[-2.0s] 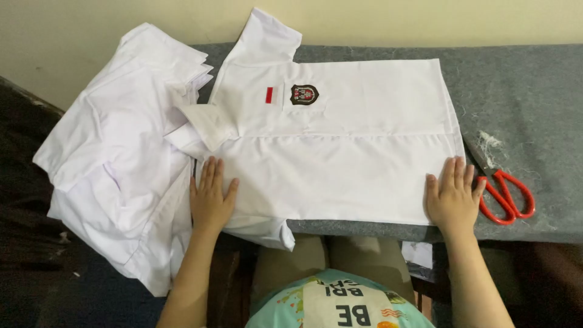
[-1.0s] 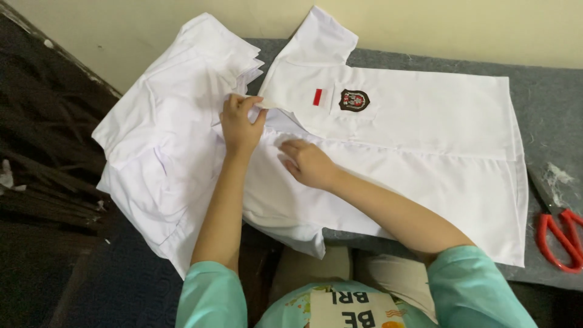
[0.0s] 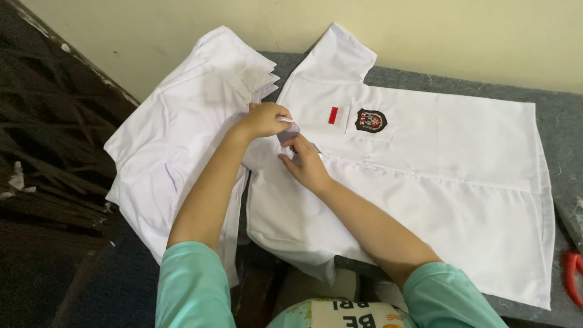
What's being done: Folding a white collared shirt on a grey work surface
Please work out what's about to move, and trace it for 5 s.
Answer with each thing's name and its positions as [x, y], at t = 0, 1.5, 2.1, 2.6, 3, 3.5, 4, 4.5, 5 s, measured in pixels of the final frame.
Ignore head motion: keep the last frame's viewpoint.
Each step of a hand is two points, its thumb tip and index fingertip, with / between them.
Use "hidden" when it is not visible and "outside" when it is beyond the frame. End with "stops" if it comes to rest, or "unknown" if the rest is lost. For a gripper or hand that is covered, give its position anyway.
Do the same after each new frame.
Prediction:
left hand: [292, 125]/[291, 124] [286, 135]/[292, 132] [289, 136]/[291, 131] [287, 139]/[288, 134] [286, 142]/[289, 135] [288, 148]/[286, 142] [288, 154]/[284, 148] [291, 140]/[289, 138] [285, 136]/[287, 137]
right hand: [280, 156]/[285, 146] [285, 148]/[291, 147] [285, 148]/[291, 148] [287, 149]/[293, 148] stops

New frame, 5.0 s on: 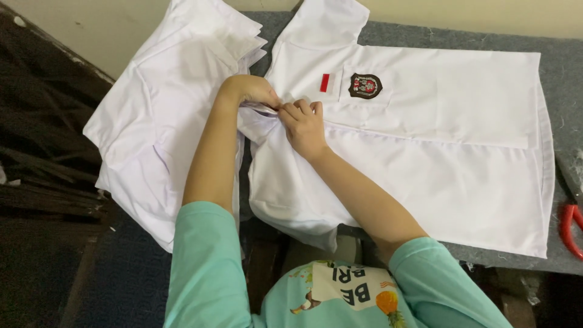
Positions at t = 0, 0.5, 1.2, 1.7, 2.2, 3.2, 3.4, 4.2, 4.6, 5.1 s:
left hand: [277, 106]/[279, 107] [278, 108]/[279, 108] [280, 105]/[281, 106] [271, 80]/[272, 82] [269, 120]/[261, 120] [266, 112]/[258, 108] [263, 108]/[250, 98] [256, 104]/[255, 92] [253, 106]/[234, 93] [251, 95]/[236, 114]
right hand: [282, 115]/[280, 117] [280, 114]/[280, 116] [278, 116]/[279, 117] [282, 119]/[284, 114] [285, 127]/[297, 122] [276, 128]/[270, 124] [285, 134]/[276, 121] [512, 148]/[510, 141] [522, 149]/[518, 148] [524, 131]/[544, 137]

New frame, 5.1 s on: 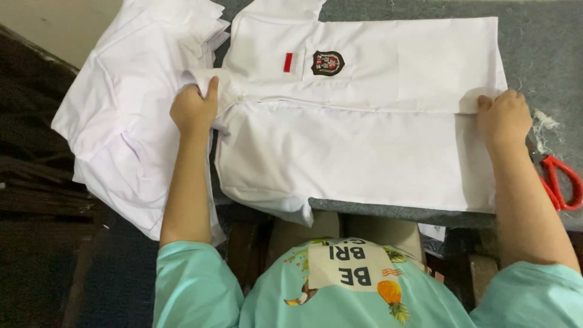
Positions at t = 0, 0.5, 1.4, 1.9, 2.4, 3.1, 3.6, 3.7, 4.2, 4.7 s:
left hand: [214, 78]/[202, 100] [215, 84]/[203, 97] [215, 141]/[210, 148] [212, 151]/[210, 148] [272, 118]/[275, 105] [283, 100]/[286, 93] [281, 98]/[286, 92] [282, 99]/[286, 93] [284, 102]/[286, 97] [283, 104]/[286, 100]
right hand: [484, 97]/[504, 101] [496, 93]/[505, 101] [502, 174]/[512, 181] [494, 190]/[500, 196] [374, 155]/[376, 145] [288, 116]/[286, 109] [286, 116]/[282, 111] [286, 117]/[284, 111] [287, 111]/[289, 109] [289, 109]/[292, 110]

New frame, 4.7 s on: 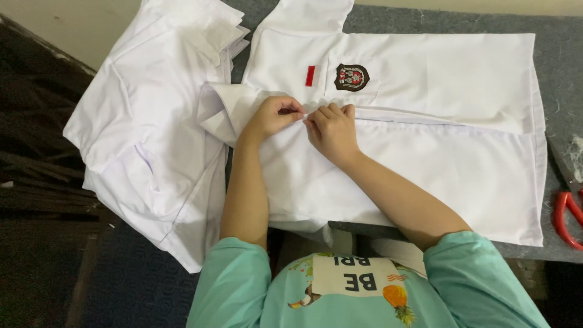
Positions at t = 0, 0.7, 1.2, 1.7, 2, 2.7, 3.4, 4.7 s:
left hand: [303, 117]/[306, 112] [302, 124]/[303, 114] [301, 128]/[299, 121] [303, 121]/[300, 115] [293, 111]/[292, 105] [267, 91]/[238, 76] [303, 110]/[271, 80] [346, 117]/[348, 113]
right hand: [309, 123]/[312, 124] [309, 122]/[314, 123] [309, 122]/[314, 123] [307, 120]/[310, 121] [306, 119]/[307, 122] [317, 115]/[323, 90] [482, 92]/[520, 81] [349, 132]/[350, 124]

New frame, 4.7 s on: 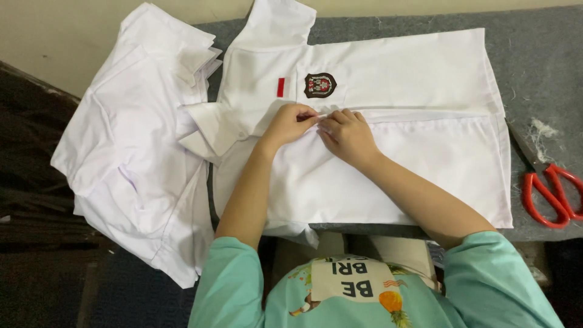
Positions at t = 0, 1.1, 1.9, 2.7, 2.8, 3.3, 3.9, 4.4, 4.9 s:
left hand: [318, 120]/[321, 116] [317, 123]/[321, 117] [318, 123]/[320, 119] [319, 131]/[322, 123] [320, 132]/[321, 124] [319, 134]/[315, 128] [319, 129]/[317, 123] [259, 98]/[232, 90] [262, 113]/[238, 94]
right hand: [323, 134]/[323, 126] [325, 135]/[325, 132] [325, 132]/[326, 130] [322, 127]/[326, 119] [324, 129]/[327, 127] [327, 127]/[330, 130] [324, 124]/[327, 126] [435, 111]/[455, 93] [457, 112]/[482, 94]

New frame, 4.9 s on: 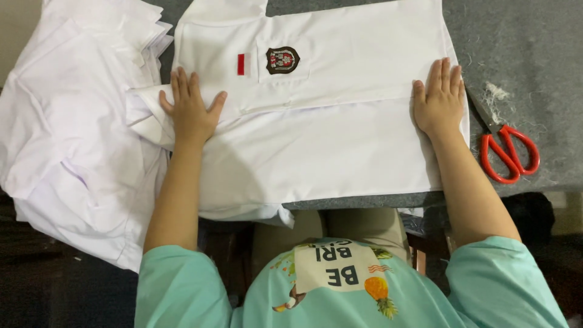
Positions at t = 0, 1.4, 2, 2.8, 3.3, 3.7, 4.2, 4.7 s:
left hand: [224, 94]/[195, 75] [329, 94]/[330, 90] [330, 93]/[332, 89] [331, 99]/[332, 94] [331, 108]/[334, 99] [330, 106]/[328, 99] [331, 106]/[329, 101] [302, 77]/[288, 59]
right hand: [419, 81]/[441, 61] [334, 110]/[335, 104] [334, 107]/[334, 103] [337, 103]/[341, 104] [338, 100]/[339, 92] [340, 100]/[343, 101] [338, 99]/[342, 101] [404, 94]/[404, 88]

